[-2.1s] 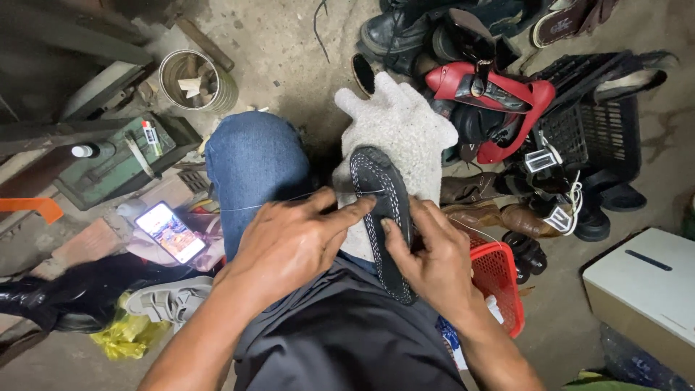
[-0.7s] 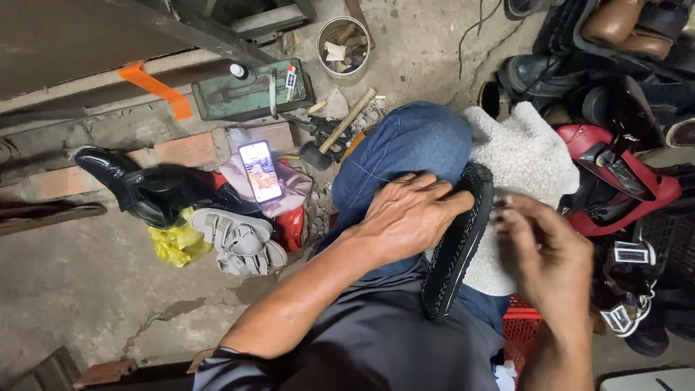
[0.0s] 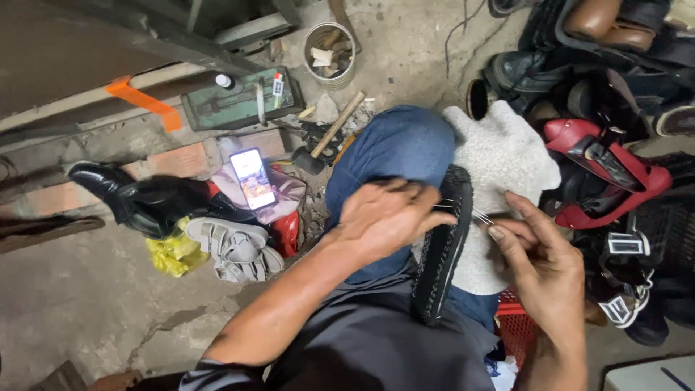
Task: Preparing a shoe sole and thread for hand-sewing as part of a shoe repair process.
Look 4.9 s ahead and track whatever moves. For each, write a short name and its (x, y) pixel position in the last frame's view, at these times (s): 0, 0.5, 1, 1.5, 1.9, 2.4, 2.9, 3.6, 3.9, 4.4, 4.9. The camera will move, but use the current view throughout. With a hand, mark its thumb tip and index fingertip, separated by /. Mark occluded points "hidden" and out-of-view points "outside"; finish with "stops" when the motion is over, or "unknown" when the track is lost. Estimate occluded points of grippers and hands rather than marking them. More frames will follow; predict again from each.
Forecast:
black shoe sole with white stitching: (444, 244) (445, 240) (448, 241) (450, 236) (449, 239) (446, 240) (444, 241) (450, 237) (482, 251) stops
wooden-handled sewing awl: (443, 207) (400, 210) (439, 228) (447, 218) (401, 226) (236, 209) (438, 232) (439, 213) (428, 208) (488, 235) (489, 232)
white sewing thread: (480, 218) (437, 197) (388, 188) (447, 196) (445, 205) (425, 199) (380, 195) (381, 196) (436, 204) stops
left hand: (455, 225)/(415, 203) (415, 217)/(392, 217) (444, 229)/(444, 225) (447, 201)/(440, 195) (421, 233)/(409, 239) (251, 205)/(240, 204) (431, 223)/(448, 204) (437, 222)/(449, 185) (421, 231)/(435, 205) (453, 251)/(492, 231) (447, 254)/(491, 228)
right hand: (495, 235)/(506, 195) (515, 273)/(505, 272) (449, 246)/(480, 204) (461, 240)/(479, 202) (459, 241)/(480, 207) (556, 230)/(545, 247) (469, 239)/(481, 204) (448, 251)/(466, 245) (502, 249)/(500, 258) (510, 251)/(506, 267) (509, 250)/(503, 260)

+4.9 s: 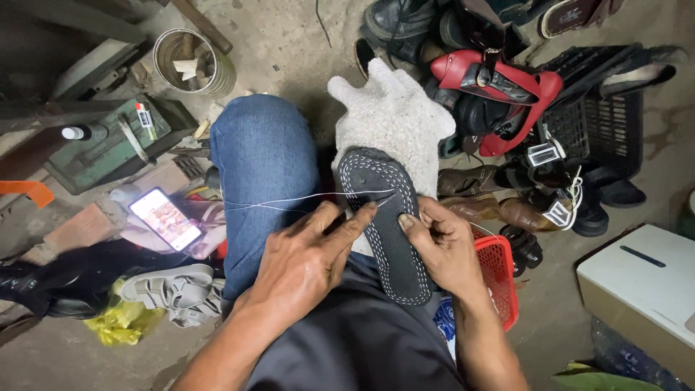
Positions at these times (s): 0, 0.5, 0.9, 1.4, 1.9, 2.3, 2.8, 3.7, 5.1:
black shoe sole with white stitching: (388, 226) (354, 228) (351, 233) (348, 232) (352, 231) (346, 235) (348, 233) (354, 228) (365, 224)
wooden-handled sewing awl: (375, 207) (325, 207) hidden hidden hidden hidden (290, 225) (312, 221) (347, 218)
white sewing thread: (324, 195) (284, 201) (253, 205) (221, 210) (227, 206) (351, 204) (307, 203) (245, 217) (266, 215)
left hand: (345, 243)/(372, 204) (305, 225)/(336, 195) (305, 224)/(337, 194) (315, 218)/(331, 190) (319, 214)/(327, 200) (340, 218)/(310, 204) (310, 235)/(262, 223) (327, 221)/(325, 211) (332, 210)/(334, 198)
right hand: (402, 217)/(401, 228) (355, 223)/(376, 229) (423, 186)/(428, 197) (373, 229)/(365, 216) (367, 212)/(361, 185) (376, 222)/(361, 185) (378, 230)/(371, 230) (348, 230)/(361, 187) (364, 224)/(361, 192)

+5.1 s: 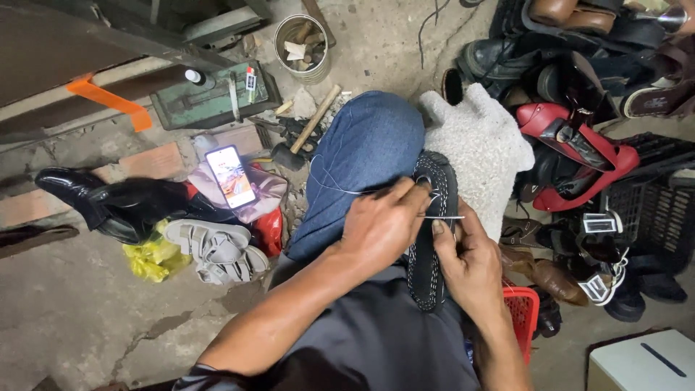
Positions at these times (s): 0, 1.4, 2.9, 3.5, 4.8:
black shoe sole with white stitching: (433, 230) (429, 237) (430, 233) (433, 228) (466, 239)
wooden-handled sewing awl: (430, 217) hidden (419, 224) (413, 214) (450, 211)
white sewing thread: (358, 192) (410, 204) (334, 223) (416, 208) (384, 209)
left hand: (419, 205)/(423, 196) (235, 240)/(238, 249) (417, 219)/(431, 199) (422, 216)/(428, 193) (423, 230)/(448, 206)
right hand: (441, 228)/(445, 199) (572, 222)/(566, 247) (437, 238)/(455, 225) (430, 247)/(458, 199) (484, 246)/(474, 238)

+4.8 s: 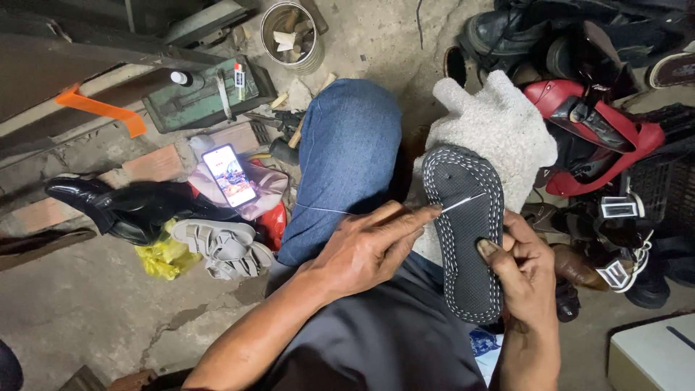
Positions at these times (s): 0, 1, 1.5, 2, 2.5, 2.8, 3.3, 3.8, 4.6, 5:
wooden-handled sewing awl: (441, 212) (440, 215) (438, 213) (438, 213) (438, 213) (439, 214) (440, 214) (455, 211) (470, 211) (461, 209)
left hand: (413, 232)/(437, 207) (417, 233)/(437, 210) (415, 232)/(435, 210) (413, 233)/(433, 210) (413, 233)/(433, 211) (414, 234)/(434, 212) (413, 235)/(436, 213) (431, 229)/(449, 221) (442, 221)/(468, 219) (430, 220)/(458, 217)
right hand: (483, 244)/(473, 235) (488, 241)/(482, 215) (487, 241)/(477, 227) (489, 240)/(484, 217) (489, 240)/(486, 214) (490, 238)/(480, 231) (491, 239)/(481, 232) (485, 236)/(482, 214) (488, 237)/(485, 209) (476, 247)/(479, 218)

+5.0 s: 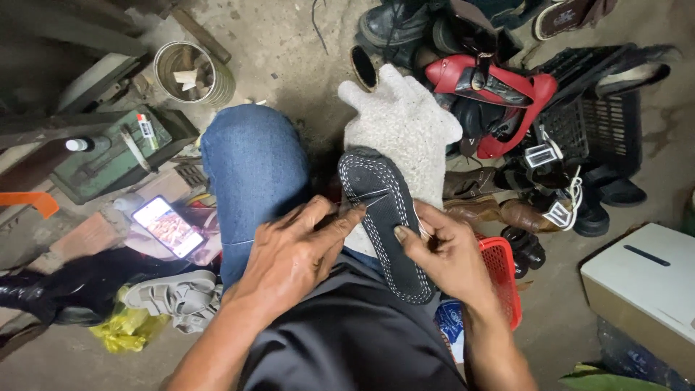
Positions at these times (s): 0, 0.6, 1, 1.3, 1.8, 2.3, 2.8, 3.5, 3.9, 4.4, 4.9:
black shoe sole with white stitching: (388, 224) (341, 227) (332, 230) (332, 231) (332, 229) (332, 233) (330, 235) (340, 236) (348, 231) (343, 233) (343, 236)
wooden-handled sewing awl: (364, 209) (317, 201) (310, 194) (311, 196) (313, 198) (315, 200) (279, 226) (293, 256) (340, 210) (332, 225) (325, 240)
white sewing thread: (364, 195) (351, 208) (347, 189) (342, 194) (340, 204) (346, 200) (313, 202) (325, 215) (338, 185) (331, 196) (340, 201)
left hand: (338, 227)/(363, 217) (298, 208)/(327, 206) (279, 217)/(308, 192) (309, 207)/(313, 197) (306, 203)/(312, 210) (322, 214)/(308, 206) (295, 229)/(270, 236) (313, 251)/(302, 259) (328, 204)/(330, 200) (97, 268)/(92, 310) (311, 231)/(323, 202)
right hand: (397, 237)/(394, 208) (330, 235)/(348, 209) (386, 176)/(395, 146) (360, 216)/(357, 205) (362, 260)/(356, 262) (350, 214)/(339, 186) (369, 247)/(359, 243) (340, 251)/(351, 194) (354, 242)/(360, 201) (464, 180)/(461, 208) (354, 234)/(352, 196)

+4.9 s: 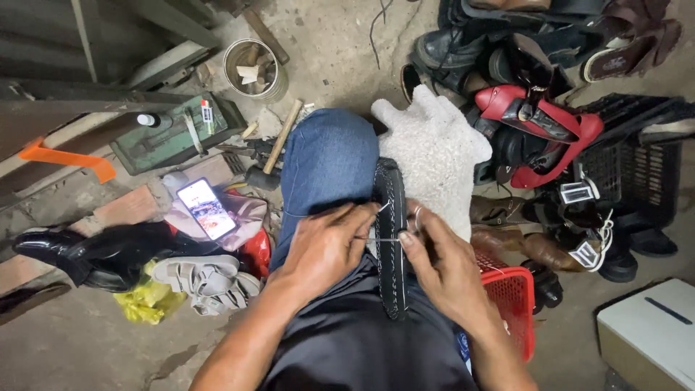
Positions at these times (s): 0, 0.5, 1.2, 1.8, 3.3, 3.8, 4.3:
black shoe sole with white stitching: (391, 239) (401, 231) (425, 231) (418, 229) (416, 222) stops
wooden-handled sewing awl: (375, 240) (375, 209) (413, 207) (408, 203) (378, 223) (381, 220) (383, 220)
white sewing thread: (380, 207) (384, 204) (348, 206) stops
left hand: (361, 230)/(377, 204) (370, 223)/(380, 194) (376, 233)/(411, 201) (377, 233)/(405, 200) (202, 208)/(170, 206) (174, 199)/(177, 217) (177, 205)/(174, 203)
right hand: (407, 238)/(406, 203) (403, 253)/(410, 214) (440, 232)/(433, 238) (430, 238)/(422, 212) (419, 240)/(429, 216) stops

